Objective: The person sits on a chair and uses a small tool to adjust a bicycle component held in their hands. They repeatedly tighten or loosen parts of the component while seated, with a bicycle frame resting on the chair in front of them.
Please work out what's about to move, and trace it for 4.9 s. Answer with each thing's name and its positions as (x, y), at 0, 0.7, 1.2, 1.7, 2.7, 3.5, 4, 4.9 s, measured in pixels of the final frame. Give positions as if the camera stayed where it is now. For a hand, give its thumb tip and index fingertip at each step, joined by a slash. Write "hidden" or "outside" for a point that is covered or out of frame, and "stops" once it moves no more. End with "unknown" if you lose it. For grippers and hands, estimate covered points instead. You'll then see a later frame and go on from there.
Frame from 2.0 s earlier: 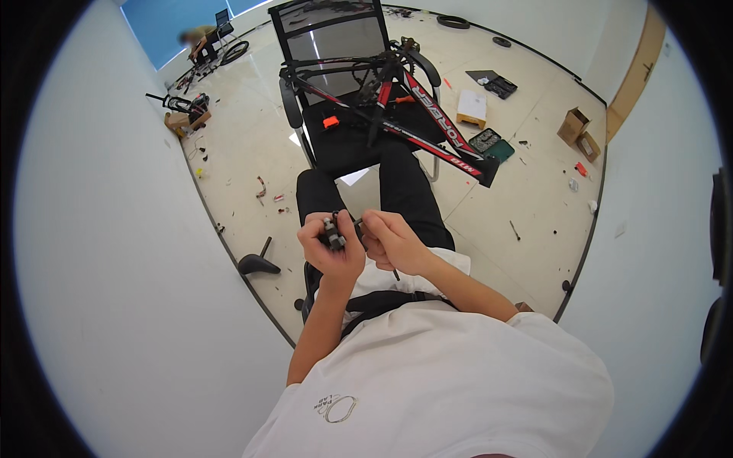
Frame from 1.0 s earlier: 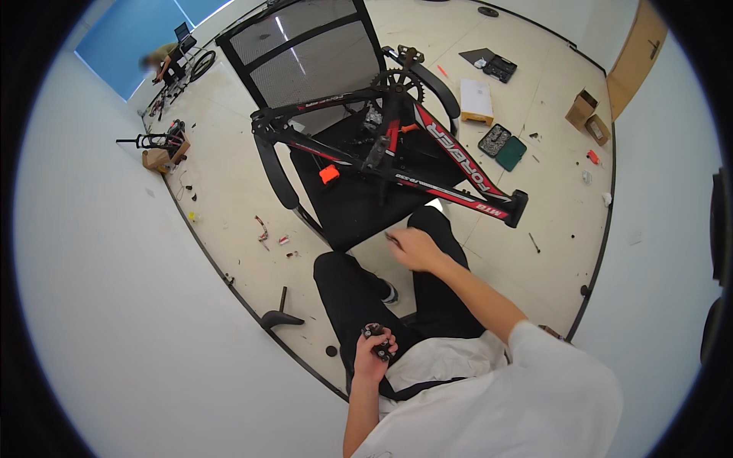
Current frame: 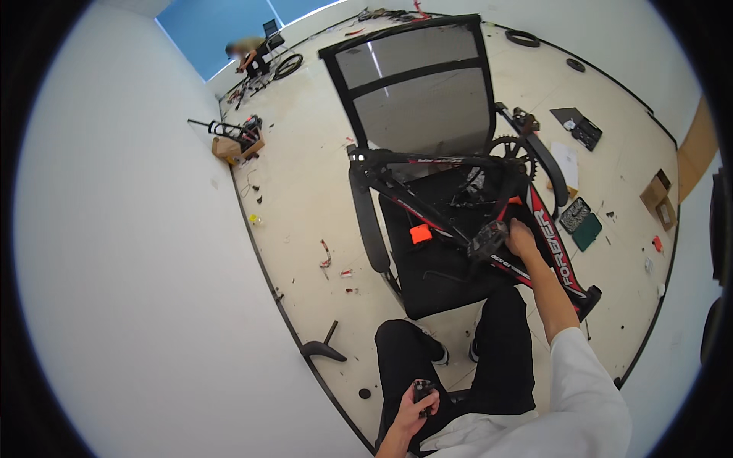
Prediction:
black bicycle brake caliper: (423, 396) (436, 422) (442, 417) (446, 426) (454, 448) (454, 443) (469, 450) (447, 457)
long dark hex key: hidden (498, 368) (480, 390) (468, 411) (481, 445) (475, 451) (487, 449) (465, 455)
left hand: (436, 395)/(429, 390) (446, 417)/(443, 414) (452, 406)/(452, 408) (460, 422)/(457, 415) (475, 444)/(459, 438) (467, 438)/(455, 433) (471, 443)/(479, 446) (458, 456)/(458, 441)
right hand: (507, 233)/(514, 227) (502, 354)/(502, 354) (472, 400)/(478, 390) (470, 408)/(462, 410) (475, 432)/(475, 441) (469, 431)/(476, 441) (473, 431)/(484, 442) outside/(467, 455)

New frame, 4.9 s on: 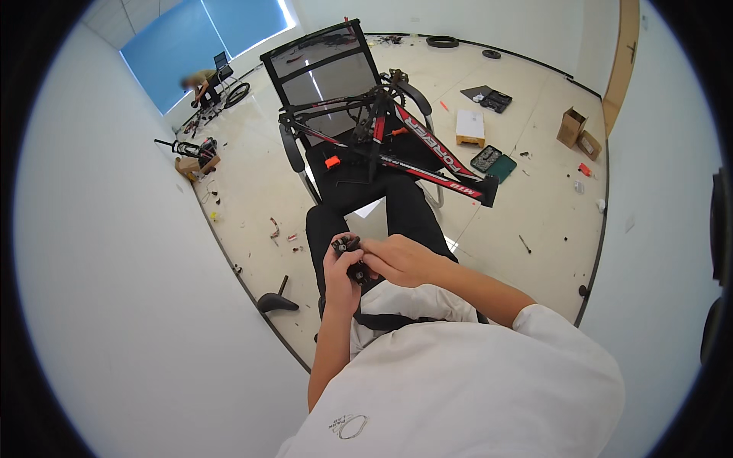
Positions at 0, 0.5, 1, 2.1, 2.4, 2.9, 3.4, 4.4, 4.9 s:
black bicycle brake caliper: (352, 259) (344, 256) (353, 249) (343, 256) (331, 261) (338, 260) (374, 270) (356, 263) (357, 267)
long dark hex key: (368, 254) (381, 246) (367, 262) (349, 264) (367, 263) (361, 257) (398, 242) (384, 263) (372, 232)
left hand: (359, 249)/(355, 238) (352, 247)/(345, 233) (370, 245)/(361, 236) (352, 243)/(344, 244) (337, 243)/(328, 249) (336, 238)/(333, 241) (398, 276)/(389, 258) (376, 262)/(370, 249) (379, 266)/(370, 251)
right hand: (368, 261)/(374, 261) (393, 259)/(397, 256) (370, 281)/(356, 284) (358, 266)/(354, 265) (367, 260)/(362, 262) (362, 264)/(366, 266) (371, 223)/(372, 206) (379, 288)/(357, 224) (370, 231)/(360, 202)

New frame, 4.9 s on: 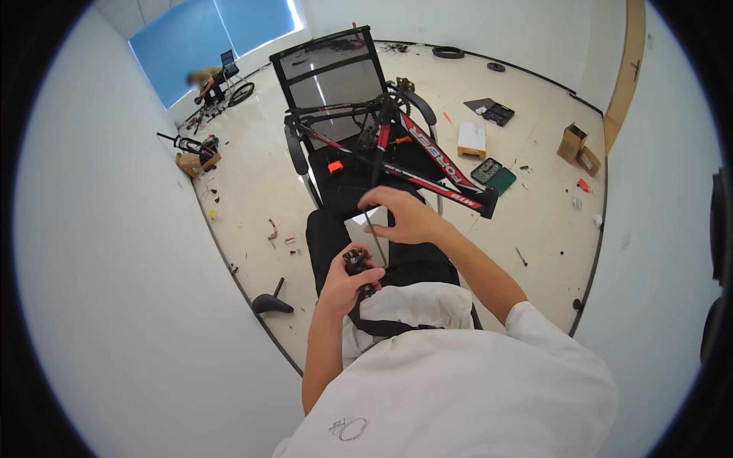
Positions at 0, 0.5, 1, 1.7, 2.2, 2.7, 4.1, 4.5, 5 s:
black bicycle brake caliper: (359, 271) (351, 265) (344, 258) (363, 274) (369, 274) (364, 267) (366, 265) (363, 264) (360, 264)
long dark hex key: (376, 238) (384, 258) (371, 273) (374, 333) (386, 298) (401, 250) (402, 237) (398, 229) (397, 232)
left hand: (381, 272)/(372, 257) (373, 263)/(360, 250) (367, 254)/(356, 248) (368, 253)/(366, 256) (373, 256)/(374, 258) (370, 258)/(372, 248) (376, 258)/(371, 242) (371, 253)/(368, 242) (368, 252)/(364, 242)
right hand: (373, 237)/(365, 207) (384, 267)/(372, 232) (391, 306)/(367, 283) (373, 343)/(368, 337) (381, 354)/(377, 353) (412, 246)/(408, 244) (402, 234)/(398, 229) (398, 231)/(389, 216) (391, 240)/(387, 239)

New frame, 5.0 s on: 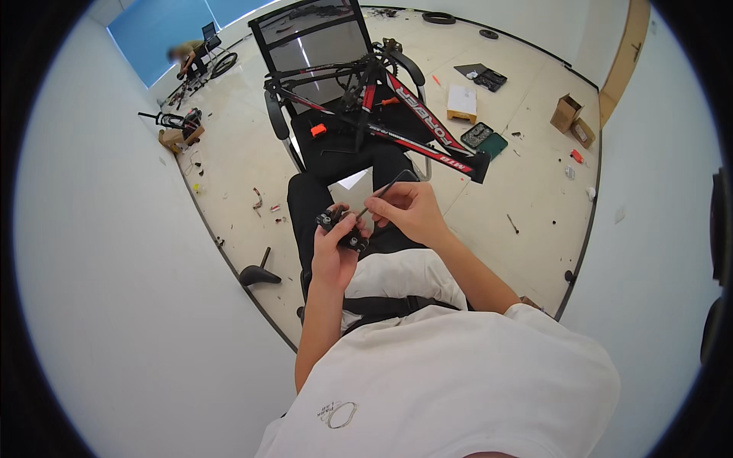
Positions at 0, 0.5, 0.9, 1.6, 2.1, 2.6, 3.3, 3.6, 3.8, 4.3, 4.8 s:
long dark hex key: (381, 195) (380, 194) (385, 197) (384, 193) (386, 196) (387, 191) (393, 201) (397, 203) (395, 203) (390, 203) (389, 203)
left hand: (350, 217)/(346, 206) (347, 224)/(347, 208) (351, 223)/(349, 208) (356, 221)/(352, 208) (354, 221)/(349, 208) (355, 220)/(349, 208) (354, 221)/(350, 209) (363, 223)/(355, 209) (367, 226)/(358, 209) (355, 216)/(352, 205) (359, 220)/(354, 206)
right hand: (374, 204)/(370, 202) (377, 207)/(371, 196) (373, 209)/(379, 206) (376, 198)/(366, 195) (376, 206)/(375, 210) (370, 212)/(371, 214) (374, 218)/(373, 218) (370, 215)/(373, 227) (369, 214)/(372, 227) (381, 211)/(375, 214) (376, 211)/(378, 214)

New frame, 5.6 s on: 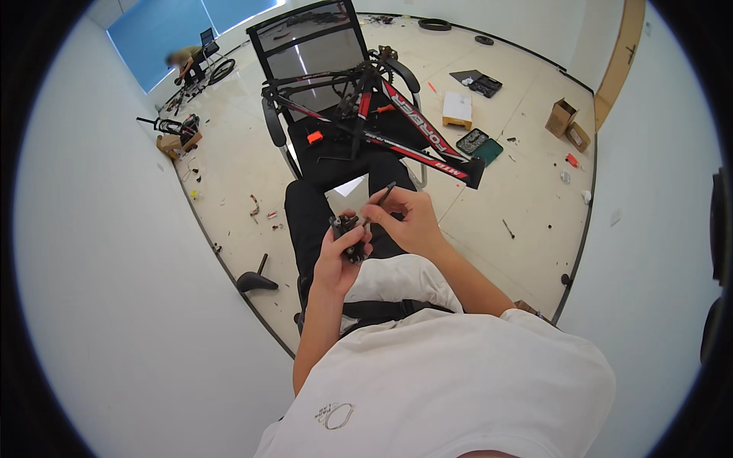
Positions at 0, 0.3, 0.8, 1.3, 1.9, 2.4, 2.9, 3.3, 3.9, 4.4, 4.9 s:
black bicycle brake caliper: (348, 238) (348, 238) (346, 238) (349, 238) (348, 238) (328, 234) (343, 241) (349, 247) (328, 237) (339, 243) (341, 247)
long dark hex key: (379, 203) (376, 201) (381, 201) (384, 204) (381, 204) (385, 201) (367, 235) (364, 241) (343, 233) (352, 241) (353, 245)
left hand: (357, 228)/(353, 212) (356, 227)/(354, 213) (353, 226)/(352, 212) (352, 228)/(352, 212) (355, 229)/(352, 212) (336, 229)/(324, 208) (345, 227)/(350, 215) (356, 231)/(365, 225) (328, 220)/(329, 213) (323, 215)/(343, 215) (328, 213)/(350, 226)
right hand: (371, 208)/(369, 206) (371, 207)/(369, 208) (371, 207)/(364, 201) (371, 210)/(368, 207) (369, 211)/(365, 211) (379, 199)/(385, 209) (367, 219)/(363, 245) (367, 245)/(363, 242) (346, 232)/(348, 239) (356, 248)/(357, 242) (354, 256)/(369, 248)

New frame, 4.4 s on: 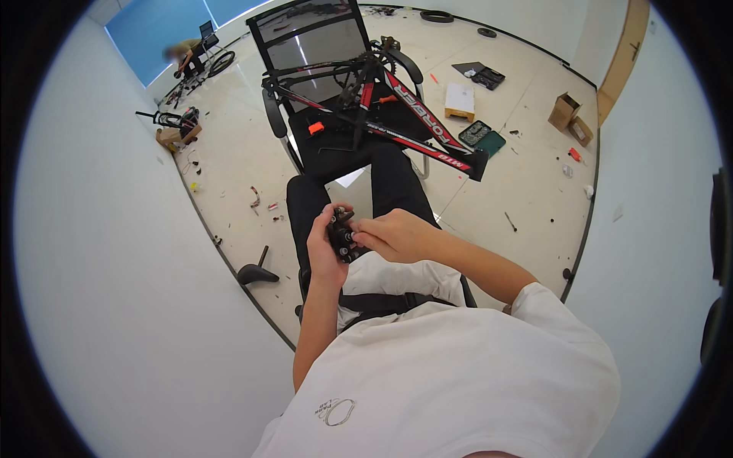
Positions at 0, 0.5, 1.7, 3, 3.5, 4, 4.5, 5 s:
black bicycle brake caliper: (341, 236) (344, 241) (362, 255) (344, 232) (346, 230) (339, 228) stops
long dark hex key: (354, 234) (355, 238) (374, 214) (377, 188) (375, 194) (378, 192) (376, 187) (386, 196)
left hand: (324, 207)/(346, 207) (329, 205)/(352, 219) (366, 217)/(374, 243) (350, 217)/(355, 206) (350, 215)/(357, 205) (352, 217)/(347, 202) (356, 221)/(349, 203) (360, 222)/(346, 201)
right hand: (359, 241)/(360, 235) (356, 249)/(371, 241) (378, 207)/(371, 211) (378, 184)/(372, 194) (378, 186)/(374, 192) (369, 196)/(367, 191) (372, 197)/(361, 189) (363, 211)/(364, 215)

